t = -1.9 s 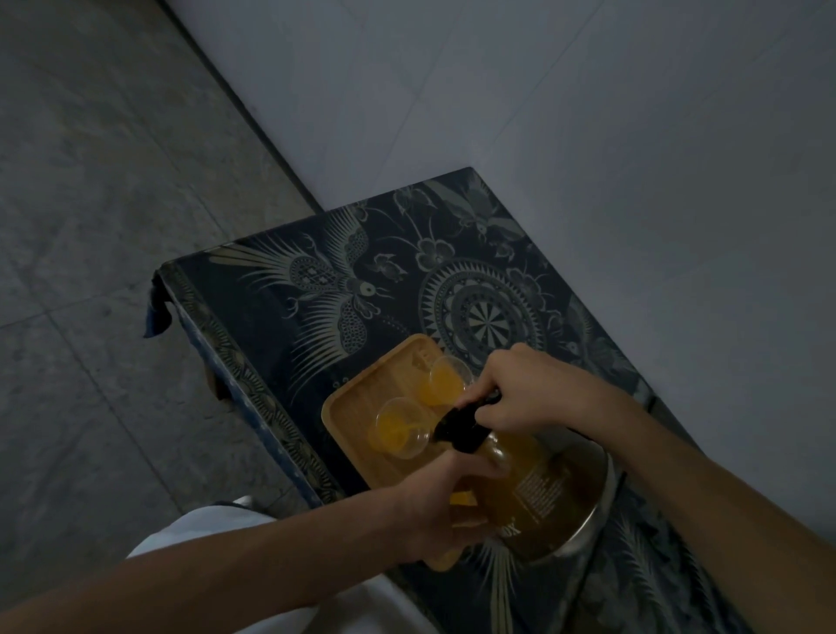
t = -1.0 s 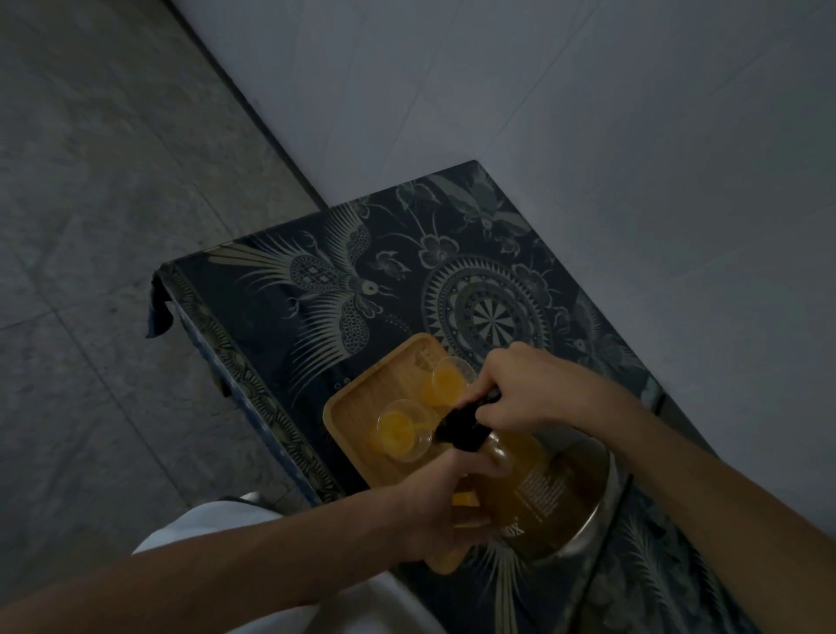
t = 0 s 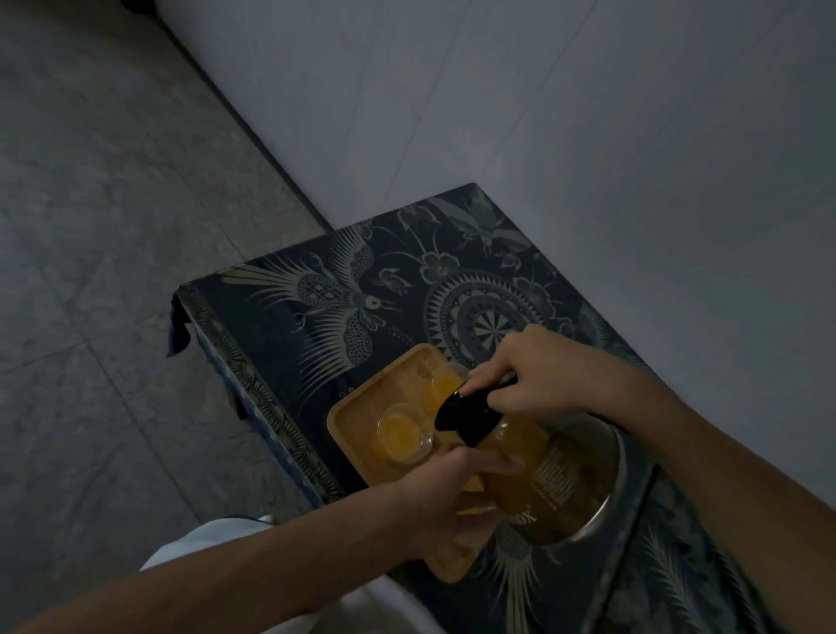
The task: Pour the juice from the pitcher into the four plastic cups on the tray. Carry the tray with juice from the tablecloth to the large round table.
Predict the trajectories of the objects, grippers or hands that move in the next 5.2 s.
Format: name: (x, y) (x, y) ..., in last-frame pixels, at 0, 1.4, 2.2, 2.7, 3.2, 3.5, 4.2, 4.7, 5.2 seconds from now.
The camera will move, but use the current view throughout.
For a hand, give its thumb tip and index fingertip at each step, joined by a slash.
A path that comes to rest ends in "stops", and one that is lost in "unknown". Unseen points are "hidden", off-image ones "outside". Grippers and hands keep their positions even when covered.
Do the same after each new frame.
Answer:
glass pitcher with black lid and handle: (536, 468) (707, 472) (631, 607) (607, 601) (601, 599) (595, 605) (607, 618) (600, 603) (600, 603)
left hand: (526, 468)/(504, 445) (700, 488)/(711, 399) (620, 631)/(644, 556) (595, 630)/(621, 556) (581, 622)/(606, 551) (575, 629)/(604, 558) outside/(631, 555) (546, 448)/(579, 400) (373, 368)/(371, 357)
right hand: (489, 393)/(450, 391) (804, 484)/outside outside/(708, 602) (649, 631)/(670, 602) outside/(661, 611) outside/(647, 626) outside (592, 556)/(634, 541) (514, 517)/(525, 515)

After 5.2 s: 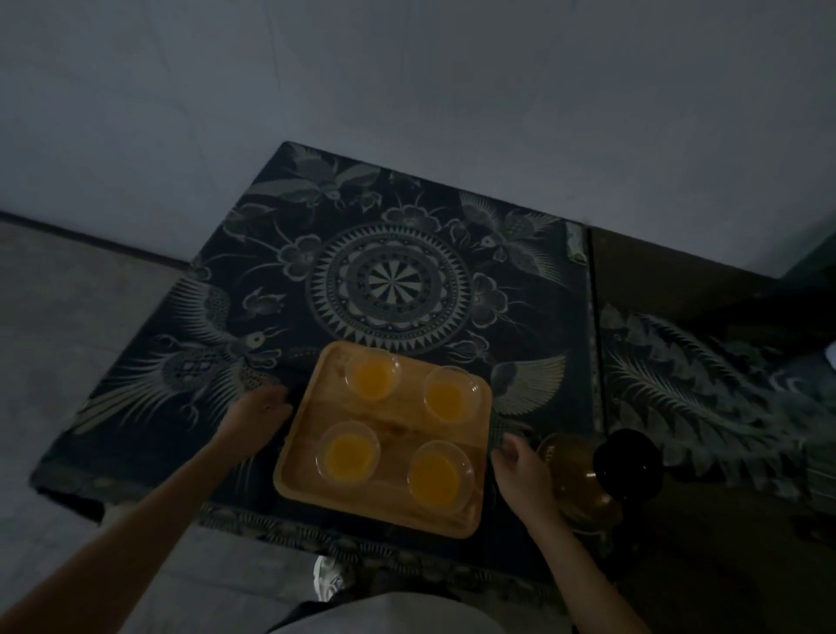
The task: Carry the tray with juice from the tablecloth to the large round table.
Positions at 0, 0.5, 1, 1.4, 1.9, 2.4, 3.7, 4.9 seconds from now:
wooden tray with four plastic cups: (388, 437) (388, 432) (387, 436) (394, 442) (394, 440) (341, 452) outside outside
left hand: (288, 410)/(282, 397) (304, 420)/(305, 407) (296, 426)/(302, 413) (302, 435)/(303, 421) (297, 443)/(305, 426) (228, 496)/(224, 468) outside unknown
right hand: (491, 446)/(502, 432) (480, 443)/(472, 442) (481, 446)/(480, 444) (486, 445)/(489, 442) (490, 431)/(493, 425) (439, 407)/(439, 399) outside outside

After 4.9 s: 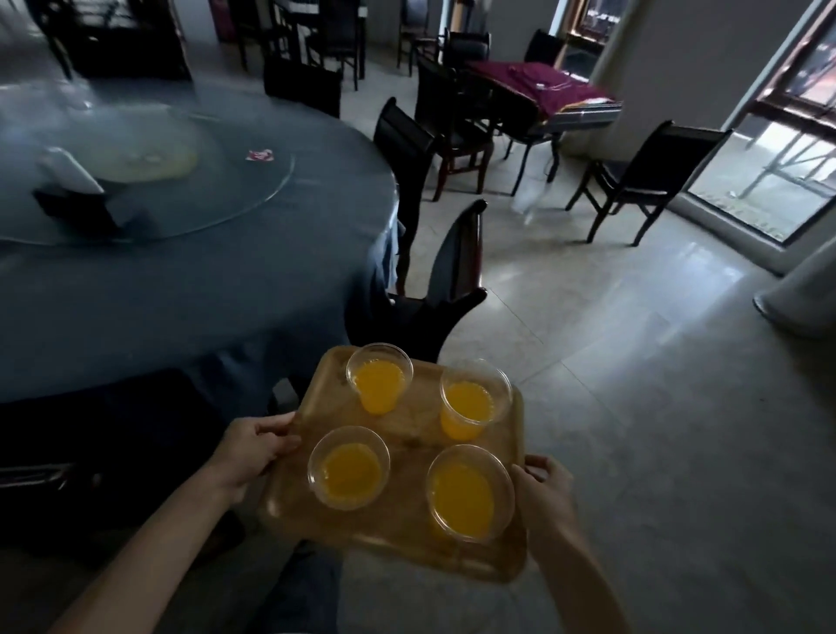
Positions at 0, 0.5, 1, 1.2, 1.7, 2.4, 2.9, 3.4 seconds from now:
wooden tray with four plastic cups: (401, 457) (320, 360) (254, 299) (233, 290) (217, 289) (222, 295) (222, 295) (219, 285)
left hand: (294, 443)/(301, 419) (230, 371)/(233, 351) (178, 319)/(174, 308) (160, 316)/(155, 308) (146, 319)/(140, 312) (158, 325)/(147, 321) (157, 326)/(149, 319) (149, 304)/(142, 305)
right hand: (510, 472)/(515, 462) (413, 351)/(416, 345) (339, 280)/(338, 275) (312, 266)/(311, 262) (285, 265)/(288, 262) (292, 268)/(291, 265) (294, 269)/(287, 269) (288, 252)/(292, 249)

